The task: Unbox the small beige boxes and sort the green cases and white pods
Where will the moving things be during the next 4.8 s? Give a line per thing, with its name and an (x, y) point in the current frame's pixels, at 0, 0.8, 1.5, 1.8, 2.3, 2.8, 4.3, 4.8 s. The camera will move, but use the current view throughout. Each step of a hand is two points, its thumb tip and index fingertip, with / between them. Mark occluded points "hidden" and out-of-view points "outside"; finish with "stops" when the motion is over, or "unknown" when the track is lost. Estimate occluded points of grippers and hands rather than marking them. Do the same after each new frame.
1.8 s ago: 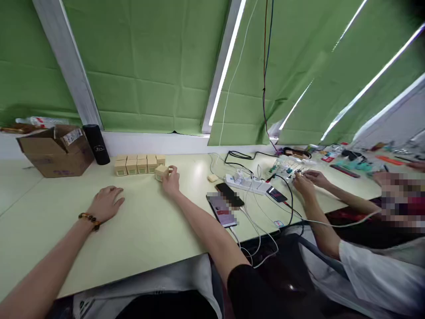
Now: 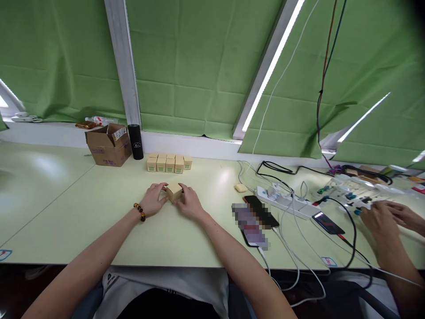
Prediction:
left hand: (167, 197)/(169, 186) (174, 197)/(173, 187) (174, 199)/(173, 190) (174, 197)/(172, 185) (172, 196)/(172, 185) (171, 193)/(172, 177) (168, 192)/(173, 177) (169, 196)/(181, 186)
right hand: (175, 202)/(178, 185) (176, 195)/(181, 182) (182, 193)/(182, 180) (188, 187)/(188, 180) (195, 179)/(192, 182) (198, 181)/(197, 180) (184, 192)/(178, 188) (181, 191)/(180, 189)

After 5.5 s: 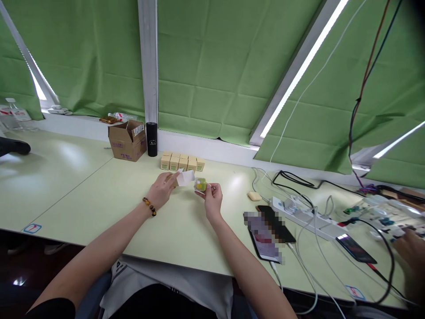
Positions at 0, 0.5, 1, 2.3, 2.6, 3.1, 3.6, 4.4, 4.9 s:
small beige cardboard box: (175, 180) (176, 175) (178, 179) (188, 180) (188, 180) (184, 178) (189, 178) (191, 183) (189, 186)
clear plastic cover: (200, 183) (197, 189) (194, 192) hidden hidden hidden hidden hidden hidden
left hand: (173, 185)/(179, 171) (175, 184)/(173, 167) (173, 178)/(174, 172) (184, 191)/(184, 178) (185, 190)/(183, 177) (185, 189)/(182, 175) (188, 190)/(188, 177) (185, 190)/(188, 181) (181, 186)/(181, 187)
right hand: (208, 182)/(207, 187) (206, 186)/(204, 188) (202, 187)/(200, 188) (189, 187)/(191, 183) (188, 188)/(190, 182) (187, 183)/(187, 180) (195, 183)/(191, 181) (195, 186)/(191, 183) (192, 192)/(191, 184)

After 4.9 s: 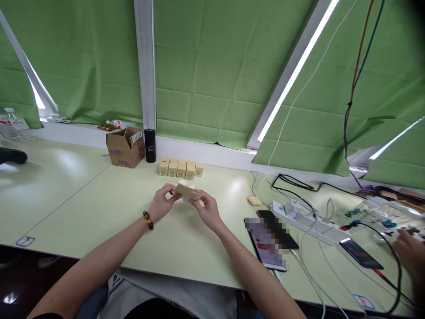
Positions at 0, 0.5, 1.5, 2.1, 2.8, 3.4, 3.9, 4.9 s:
small beige cardboard box: (187, 192) (191, 203) (147, 185) (151, 183) stops
left hand: (180, 193)/(179, 194) (173, 197)/(182, 200) (143, 181)/(141, 181) (151, 189)/(153, 189) (148, 187)/(151, 176) (184, 194)/(189, 188) (187, 196)/(187, 195) (186, 199)/(187, 191)
right hand: (191, 199)/(190, 190) (196, 202)/(201, 186) (201, 196)/(199, 194) (205, 194)/(204, 191) (195, 203)/(198, 195) (194, 198)/(198, 190) (192, 200)/(192, 190) (195, 200)/(194, 196)

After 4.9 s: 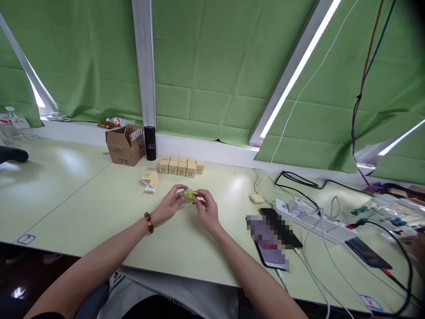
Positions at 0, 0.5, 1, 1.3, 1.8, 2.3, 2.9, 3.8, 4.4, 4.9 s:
green case: (189, 195) (190, 201) (190, 202) (192, 197) (199, 196) (179, 183) (175, 181) (176, 181) (176, 182) (184, 190)
clear plastic cover: (187, 197) (186, 202) (185, 202) (185, 205) (187, 206) (186, 207) (205, 191) (214, 192) stops
white pod: hidden hidden hidden hidden (195, 198) (177, 185) (173, 182) (173, 183) (173, 183) (184, 193)
left hand: (186, 197)/(187, 189) (190, 209)/(190, 194) (190, 210)/(190, 200) (190, 213)/(187, 202) (188, 206)/(188, 186) (180, 189)/(177, 179) (177, 185)/(173, 178) (177, 185)/(173, 178) (177, 185)/(173, 179) (187, 197)/(179, 190)
right hand: (195, 198)/(194, 194) (195, 197)/(193, 199) (194, 198)/(192, 199) (199, 195)/(197, 195) (203, 191)/(204, 196) (190, 205)/(188, 201) (208, 193)/(209, 196) (220, 193)/(217, 194) (223, 196)/(218, 195) (187, 204)/(189, 189)

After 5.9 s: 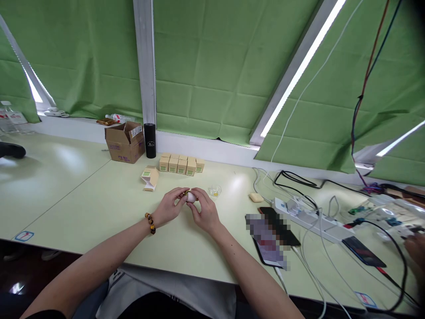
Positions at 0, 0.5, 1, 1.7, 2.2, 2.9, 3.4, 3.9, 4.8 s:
green case: (188, 194) (187, 194) (186, 193) (187, 193) (183, 188) (181, 186) (182, 187) (183, 186) (191, 196)
white pod: (191, 197) (189, 197) (188, 195) (193, 193) (212, 184) (202, 189) (201, 189) hidden hidden
left hand: (187, 197)/(191, 190) (186, 197)/(191, 192) (184, 194)/(190, 194) (192, 198)/(189, 191) (183, 190)/(181, 185) (182, 187)/(179, 183) (182, 188)/(179, 183) (183, 191)/(181, 181) (183, 189)/(183, 195)
right hand: (191, 202)/(190, 191) (190, 200)/(187, 191) (190, 198)/(186, 190) (193, 196)/(191, 192) (217, 181)/(210, 184) (203, 191)/(201, 188) (203, 193)/(202, 185) (190, 197)/(190, 181) (187, 202)/(190, 190)

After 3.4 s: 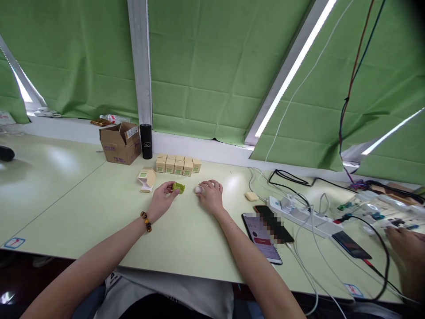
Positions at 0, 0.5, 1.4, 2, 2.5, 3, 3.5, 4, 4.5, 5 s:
green case: (179, 188) (181, 187) (189, 197) (189, 198) (187, 198) (186, 197) (189, 195) (188, 197) (184, 196) (184, 201)
left hand: (179, 189)/(176, 184) (180, 192)/(178, 181) (180, 190)/(180, 195) (182, 197)/(185, 195) (182, 197)/(183, 200) (182, 200)/(185, 202) (185, 201)/(187, 188) (184, 199)/(187, 191) (184, 202)/(185, 191) (186, 205)/(189, 197)
right hand: (200, 193)/(199, 186) (187, 197)/(187, 181) (185, 203)/(187, 191) (190, 198)/(186, 191) (188, 199)/(184, 194) (187, 199)/(183, 194) (186, 200)/(189, 192) (187, 204)/(188, 189) (191, 200)/(187, 195) (191, 199)/(186, 201)

